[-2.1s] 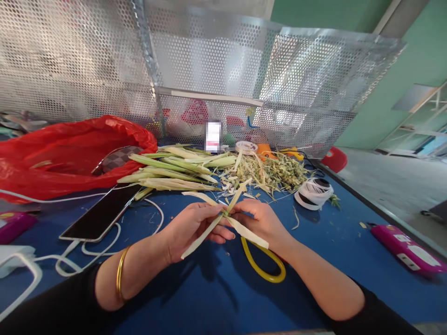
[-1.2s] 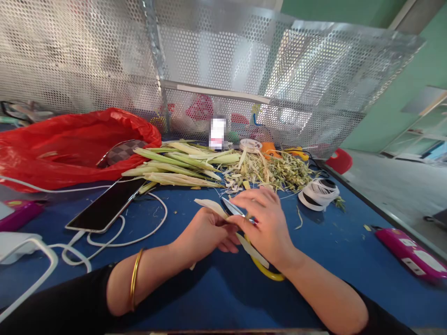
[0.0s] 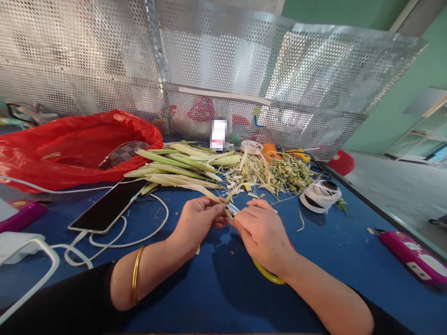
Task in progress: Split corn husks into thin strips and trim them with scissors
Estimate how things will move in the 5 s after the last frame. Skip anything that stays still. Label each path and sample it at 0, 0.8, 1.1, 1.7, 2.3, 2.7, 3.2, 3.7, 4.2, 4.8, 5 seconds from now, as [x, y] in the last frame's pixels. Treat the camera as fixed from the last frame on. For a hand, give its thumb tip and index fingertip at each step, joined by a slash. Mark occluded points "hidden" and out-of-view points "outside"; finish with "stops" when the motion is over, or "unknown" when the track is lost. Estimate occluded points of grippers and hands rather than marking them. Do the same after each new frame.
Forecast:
knotted corn husk strips: [225, 207] [225, 209] [222, 204] [229, 211] [225, 219] [225, 219] [232, 207] [239, 203] [238, 209] [229, 213] [228, 217]
left hand: [228, 204]/[227, 204] [233, 209]/[229, 206] [227, 202]/[226, 202] [233, 209]/[234, 211] [235, 237]/[243, 242] [237, 243]/[246, 248] [235, 205]/[235, 203] [199, 182]/[208, 185] [235, 210]/[235, 206] [237, 212]/[238, 215] [238, 213]/[235, 221]
right hand: [236, 218]/[240, 234] [228, 238]/[219, 242] [233, 222]/[225, 208] [241, 203]/[237, 210] [233, 215]/[231, 220] [235, 215]/[232, 223] [242, 208]/[237, 213] [249, 202]/[247, 210] [249, 206]/[247, 215] [241, 210]/[242, 215] [243, 209]/[243, 218]

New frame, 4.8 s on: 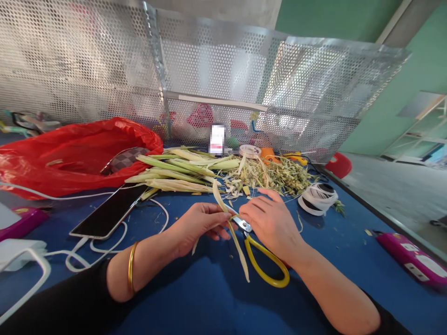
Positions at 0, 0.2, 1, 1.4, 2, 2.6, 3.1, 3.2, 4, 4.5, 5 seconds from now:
knotted corn husk strips: [228, 217] [227, 221] [244, 197] [230, 213] [223, 209] [234, 223] [230, 219] [231, 217] [232, 218] [234, 217] [224, 209]
left hand: [236, 215]/[237, 219] [236, 216]/[235, 225] [210, 183]/[216, 199] [233, 214]/[233, 218] [227, 209]/[226, 208] [237, 243]/[240, 254] [233, 220]/[235, 226] [232, 223]/[236, 223] [240, 223]/[242, 220] [235, 219]/[238, 217] [223, 208]/[224, 208]
right hand: [240, 213]/[241, 218] [241, 212]/[242, 221] [251, 204]/[252, 214] [237, 218]/[242, 233] [230, 227]/[235, 240] [231, 224]/[235, 225] [237, 224]/[233, 231] [238, 221]/[233, 229] [233, 224]/[232, 232] [239, 213]/[240, 220] [242, 219]/[226, 218]

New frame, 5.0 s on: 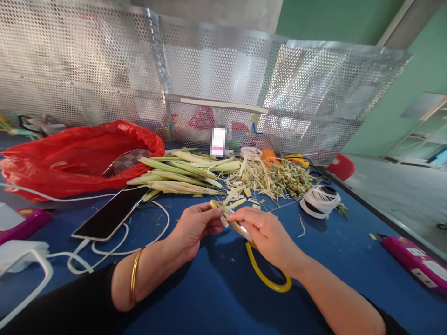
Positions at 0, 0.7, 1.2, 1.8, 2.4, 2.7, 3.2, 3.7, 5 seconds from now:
knotted corn husk strips: [225, 211] [235, 221] [230, 214] [228, 215] [225, 211] [226, 209] [229, 213] [229, 218] [233, 221]
left hand: [224, 211]/[225, 210] [241, 227]/[244, 231] [234, 215]/[233, 219] [235, 216]/[234, 220] [231, 211]/[230, 213] [230, 213]/[231, 210] [234, 216]/[234, 216] [237, 220]/[233, 224] [233, 226]/[234, 222]
right hand: [243, 221]/[227, 221] [240, 216]/[243, 225] [242, 214]/[239, 209] [240, 219]/[238, 228] [236, 224]/[225, 215] [235, 224]/[223, 213] [246, 206]/[242, 205] [239, 224]/[232, 225] [246, 222]/[242, 228]

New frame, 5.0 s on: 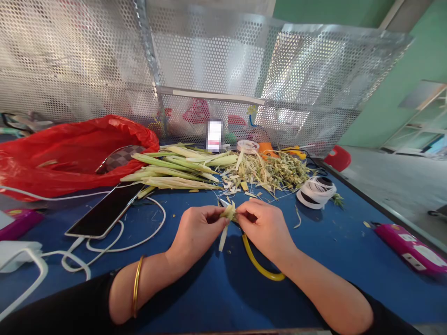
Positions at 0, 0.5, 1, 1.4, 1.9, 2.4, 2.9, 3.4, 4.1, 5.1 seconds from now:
knotted corn husk strips: [229, 214] [232, 225] [241, 238] [241, 238] [231, 219] [231, 219] [220, 207] [222, 217] [219, 212] [220, 217]
left hand: [228, 219]/[230, 215] [231, 227]/[236, 230] [240, 248]/[242, 259] [251, 247]/[243, 260] [242, 224]/[237, 236] [245, 226]/[234, 239] [231, 211]/[227, 221] [234, 212]/[226, 224] [233, 213]/[228, 216] [233, 220]/[221, 227]
right hand: [241, 215]/[238, 221] [233, 215]/[232, 219] [234, 208]/[236, 216] [235, 208]/[237, 216] [235, 205]/[239, 215] [240, 199]/[241, 209] [223, 235]/[216, 233] [224, 241]/[222, 248] [221, 249]/[214, 245] [240, 218]/[243, 232]

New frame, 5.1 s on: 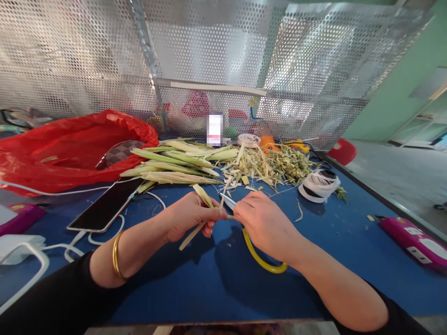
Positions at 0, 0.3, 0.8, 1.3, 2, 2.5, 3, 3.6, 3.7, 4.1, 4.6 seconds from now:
knotted corn husk strips: [219, 211] [221, 208] [227, 218] [231, 230] [234, 238] [229, 218] [234, 223] [224, 211] [223, 211] [226, 202] [225, 201]
left hand: [232, 213]/[220, 221] [226, 203]/[226, 213] [237, 216]/[233, 230] [244, 231]/[242, 245] [246, 248]/[231, 260] [233, 203]/[236, 228] [243, 222]/[235, 236] [233, 209]/[230, 221] [233, 210]/[230, 222] [229, 208]/[233, 210] [230, 207]/[230, 210]
right hand: [239, 212]/[243, 226] [233, 215]/[240, 227] [231, 206]/[236, 215] [224, 215]/[228, 221] [230, 211]/[238, 221] [239, 195]/[237, 203] [235, 199]/[240, 211] [236, 209]/[239, 222] [238, 207]/[240, 220] [245, 200]/[238, 198] [229, 228]/[223, 230]

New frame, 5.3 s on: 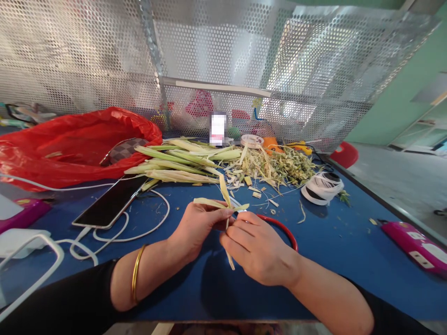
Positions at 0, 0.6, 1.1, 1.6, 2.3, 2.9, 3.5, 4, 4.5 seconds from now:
left hand: [238, 213]/[233, 213] [233, 201]/[231, 210] [235, 207]/[233, 215] [238, 215]/[238, 211] [236, 205]/[235, 215] [231, 206]/[233, 208] [230, 204]/[231, 204] [226, 199]/[233, 203] [240, 215]/[239, 218]
right hand: [226, 243]/[222, 243] [236, 211]/[242, 222] [237, 218]/[244, 236] [237, 205]/[237, 213] [244, 198]/[239, 211] [232, 212]/[234, 222] [237, 208]/[236, 213] [244, 198]/[239, 199] [246, 198]/[246, 208]

